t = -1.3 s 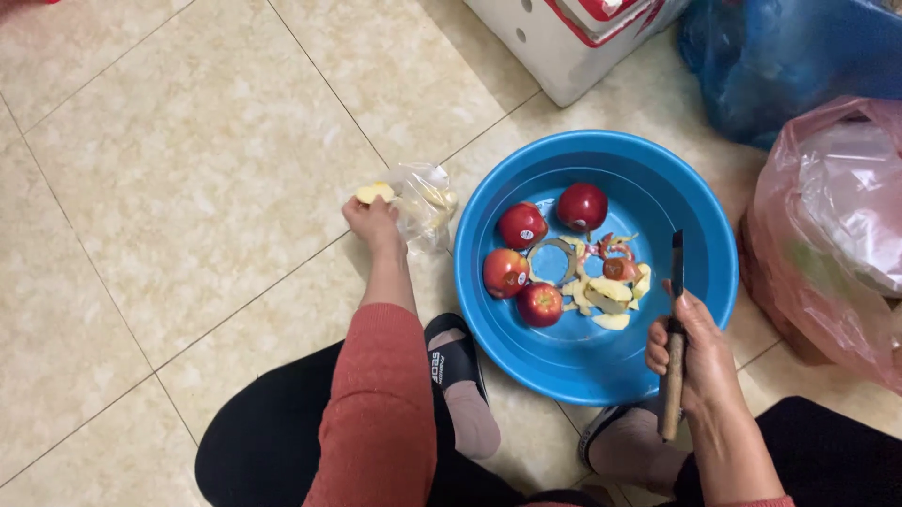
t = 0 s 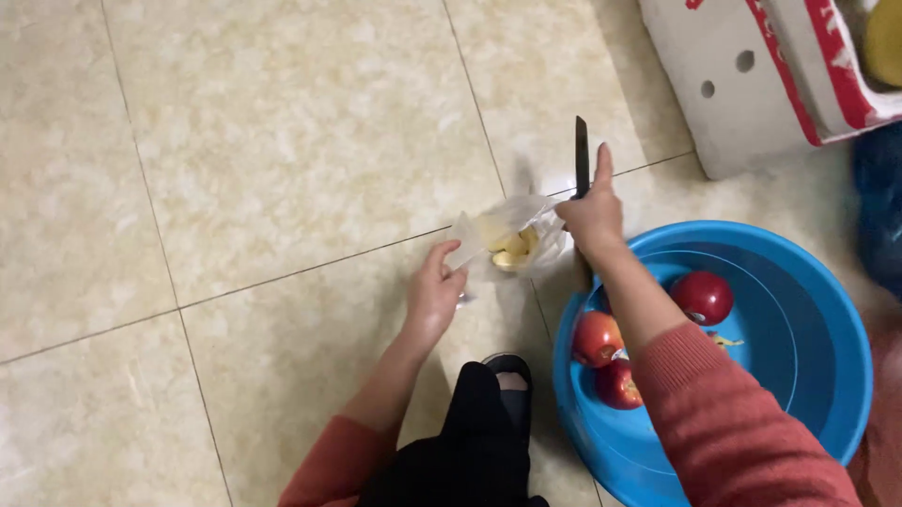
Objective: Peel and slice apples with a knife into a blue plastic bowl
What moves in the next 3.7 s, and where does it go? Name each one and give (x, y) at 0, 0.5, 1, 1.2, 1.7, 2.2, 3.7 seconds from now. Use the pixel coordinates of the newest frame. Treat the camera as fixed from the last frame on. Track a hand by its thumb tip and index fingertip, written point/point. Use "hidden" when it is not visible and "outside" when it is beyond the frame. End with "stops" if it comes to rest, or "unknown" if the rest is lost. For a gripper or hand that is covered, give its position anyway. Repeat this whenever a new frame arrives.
knife with wooden handle: (582, 197) (542, 200) (524, 185) (523, 186) (510, 202) (794, 310) outside
clear plastic bag of apple slices: (513, 242) (490, 239) (482, 231) (493, 245) (479, 250) (506, 240) (506, 240)
large peeled apple piece: (682, 389) (682, 389) (682, 389) (682, 389) (682, 389) (682, 389) (797, 425)
left hand: (458, 273)/(457, 244) (447, 256)/(459, 253) (463, 293)/(441, 220) (467, 294)/(445, 231) (479, 300)/(462, 251) (497, 261)/(484, 213) (760, 397)/(770, 369)
right hand: (562, 210)/(605, 147) (533, 218)/(542, 152) (561, 224)/(523, 144) (551, 218)/(518, 149) (536, 234)/(517, 169) (761, 293)/(816, 210) outside

